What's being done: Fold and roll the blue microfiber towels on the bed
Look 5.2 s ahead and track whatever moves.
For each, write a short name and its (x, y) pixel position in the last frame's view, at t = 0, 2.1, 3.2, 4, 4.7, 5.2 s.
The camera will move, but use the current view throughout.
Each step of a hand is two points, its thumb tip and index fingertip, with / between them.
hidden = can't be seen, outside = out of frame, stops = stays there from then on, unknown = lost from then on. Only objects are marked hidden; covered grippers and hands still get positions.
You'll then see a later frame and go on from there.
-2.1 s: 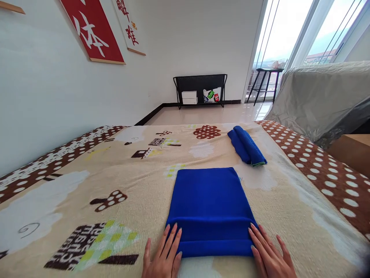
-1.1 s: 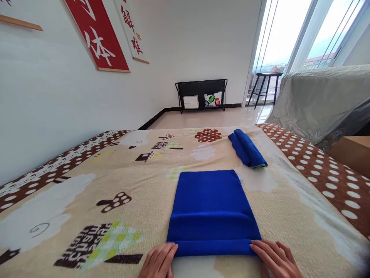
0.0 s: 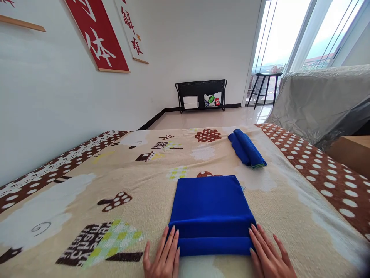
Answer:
blue microfiber towel: (211, 216) (212, 227) (212, 223) (211, 223) (209, 215) (208, 214)
right hand: (248, 254)/(245, 233) (255, 255)/(240, 245) (227, 252)/(222, 232) (261, 253)/(244, 241) (235, 232)/(232, 215) (235, 227)/(233, 209)

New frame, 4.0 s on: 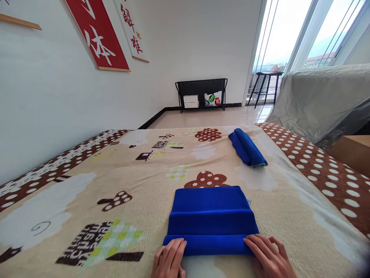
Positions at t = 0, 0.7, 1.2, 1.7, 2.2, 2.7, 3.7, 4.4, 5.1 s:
blue microfiber towel: (212, 222) (210, 214) (209, 213) (209, 213) (209, 212) (209, 212) (211, 211) (210, 211) (210, 215)
right hand: (262, 252)/(246, 240) (236, 231)/(233, 215) (236, 226)/(234, 208) (232, 220)/(232, 203) (231, 212)/(232, 197) (234, 205)/(235, 193) (227, 199)/(228, 187) (253, 231)/(237, 220) (231, 237)/(223, 217)

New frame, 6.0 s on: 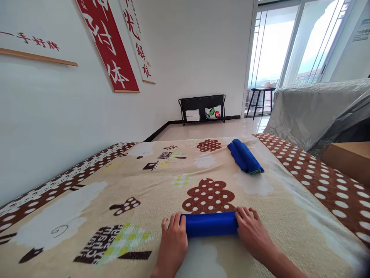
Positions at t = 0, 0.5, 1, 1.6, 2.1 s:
blue microfiber towel: (210, 225) (208, 216) (209, 216) (223, 212) (228, 226)
left hand: (181, 233)/(189, 221) (184, 231)/(190, 212) (180, 225)/(183, 209) (223, 257)/(220, 240) (235, 269)/(226, 245)
right hand: (240, 224)/(232, 217) (238, 223)/(233, 207) (241, 222)/(232, 206) (229, 190)/(232, 181) (230, 215)/(234, 202)

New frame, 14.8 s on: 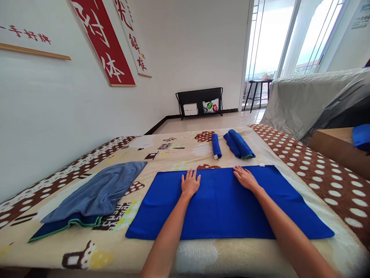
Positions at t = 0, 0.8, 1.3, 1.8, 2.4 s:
left hand: (206, 178)/(201, 171) (202, 206)/(201, 192) (173, 214)/(173, 199) (195, 219)/(192, 203) (131, 235)/(135, 219)
right hand: (228, 177)/(229, 170) (240, 200)/(238, 188) (263, 220)/(260, 204) (257, 222)/(252, 205) (320, 234)/(312, 216)

